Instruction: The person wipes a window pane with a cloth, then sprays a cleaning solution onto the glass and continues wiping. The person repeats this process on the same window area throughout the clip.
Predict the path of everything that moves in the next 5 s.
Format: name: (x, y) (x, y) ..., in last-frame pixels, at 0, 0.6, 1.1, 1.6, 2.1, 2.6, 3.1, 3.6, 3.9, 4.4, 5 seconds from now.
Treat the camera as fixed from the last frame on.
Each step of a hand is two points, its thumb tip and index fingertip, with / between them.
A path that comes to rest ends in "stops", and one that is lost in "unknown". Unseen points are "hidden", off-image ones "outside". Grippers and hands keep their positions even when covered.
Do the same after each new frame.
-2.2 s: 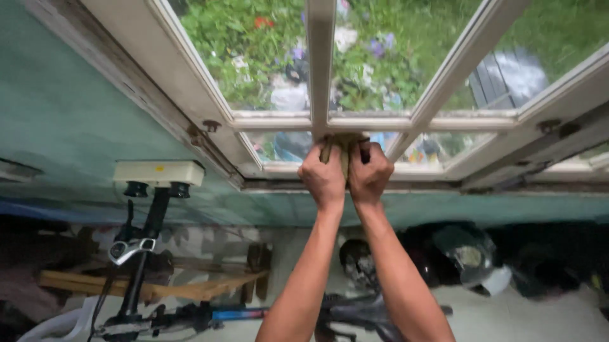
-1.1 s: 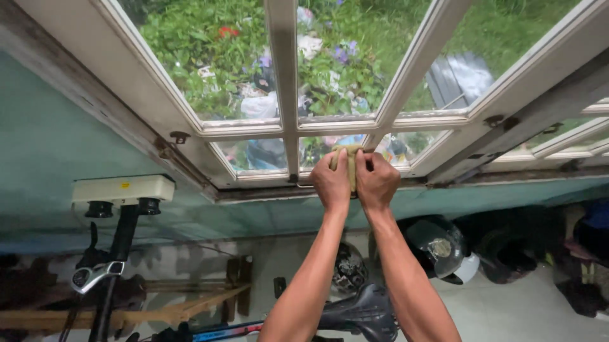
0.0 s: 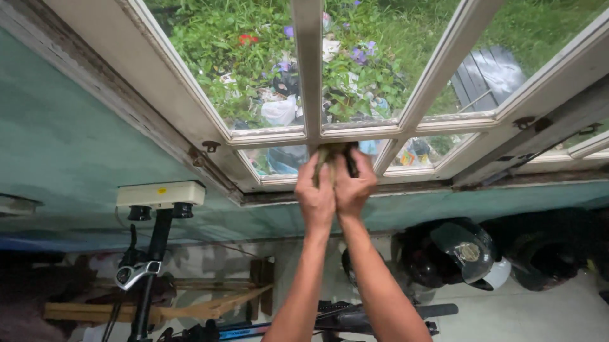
yellow-green cloth with black edge: (335, 157) (329, 178) (333, 158) (372, 163) (348, 185) (337, 160) (371, 155) (362, 177) (334, 183) (340, 159) (340, 159)
left hand: (327, 165)/(322, 152) (325, 194)/(324, 178) (328, 175)/(326, 155) (361, 181)/(366, 158) (336, 195)/(336, 177) (325, 175)/(324, 151) (361, 171)/(361, 146) (355, 194)/(356, 176) (327, 199)/(325, 177) (329, 180)/(328, 155) (334, 179)/(327, 157)
right hand: (344, 154)/(354, 147) (330, 181)/(328, 175) (340, 154)/(337, 147) (380, 163)/(383, 155) (356, 176)/(360, 175) (348, 148)/(356, 148) (384, 146)/(390, 144) (368, 174)/(373, 172) (341, 178)/(345, 179) (346, 152)/(355, 150) (347, 148)/(352, 146)

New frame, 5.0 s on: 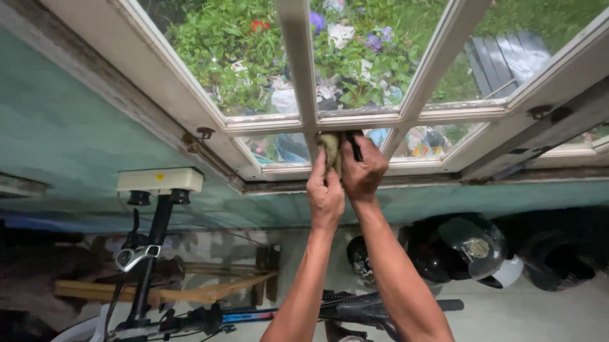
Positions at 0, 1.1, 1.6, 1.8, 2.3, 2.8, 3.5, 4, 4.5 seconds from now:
yellow-green cloth with black edge: (337, 148) (334, 169) (336, 147) (332, 166) (338, 197) (321, 196) (361, 147) (359, 142) (336, 142)
left hand: (330, 169)/(324, 146) (326, 188)/(326, 168) (326, 175)/(325, 150) (327, 188)/(326, 165) (332, 196)/(324, 182) (324, 196)/(319, 197) (346, 158)/(338, 151) (351, 148)/(345, 145) (331, 149)/(327, 148)
right hand: (345, 137)/(349, 135) (339, 166)/(341, 166) (343, 143)/(348, 141) (338, 165)/(340, 160) (350, 201)/(368, 181) (357, 214)/(358, 202) (376, 148)/(380, 149) (366, 148)/(385, 139) (342, 144)/(346, 138)

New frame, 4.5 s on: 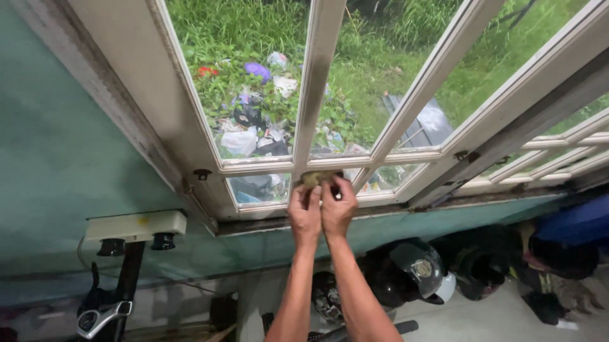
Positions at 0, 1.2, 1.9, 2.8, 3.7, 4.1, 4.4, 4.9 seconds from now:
yellow-green cloth with black edge: (321, 181) (332, 194) (316, 180) (340, 179) (329, 204) (308, 210) (316, 208) (306, 204)
left hand: (317, 186)/(313, 186) (334, 193)/(328, 202) (308, 188)/(305, 193) (336, 179)/(335, 181) (309, 211)/(310, 210) (264, 232)/(267, 229) (276, 234)/(279, 231) (270, 228)/(273, 224)
right hand: (325, 182)/(329, 177) (337, 196)/(339, 196) (318, 184)/(320, 187) (345, 177)/(349, 176) (315, 206)/(341, 196) (306, 212)/(312, 207) (311, 214)/(317, 206) (300, 203)/(306, 199)

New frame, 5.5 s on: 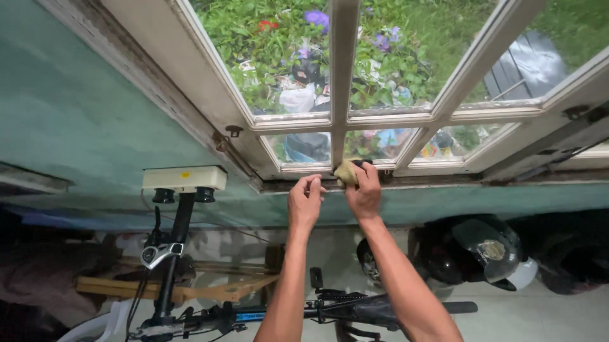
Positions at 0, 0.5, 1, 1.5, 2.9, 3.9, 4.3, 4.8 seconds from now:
yellow-green cloth with black edge: (349, 171) (354, 148) (394, 155) (380, 186) (371, 157) (370, 147) (363, 167) (387, 148)
left hand: (316, 181)/(321, 177) (339, 162)/(340, 156) (391, 160)/(389, 155) (374, 179)/(368, 180) (322, 165)/(325, 166) (313, 173)/(318, 178) (323, 182)/(327, 184) (336, 177)/(339, 178)
right hand: (349, 173)/(351, 164) (354, 149)/(355, 140) (394, 158)/(400, 154) (371, 202)/(411, 171) (367, 163)/(375, 157) (367, 149)/(373, 147) (361, 169)/(359, 165) (396, 151)/(401, 140)

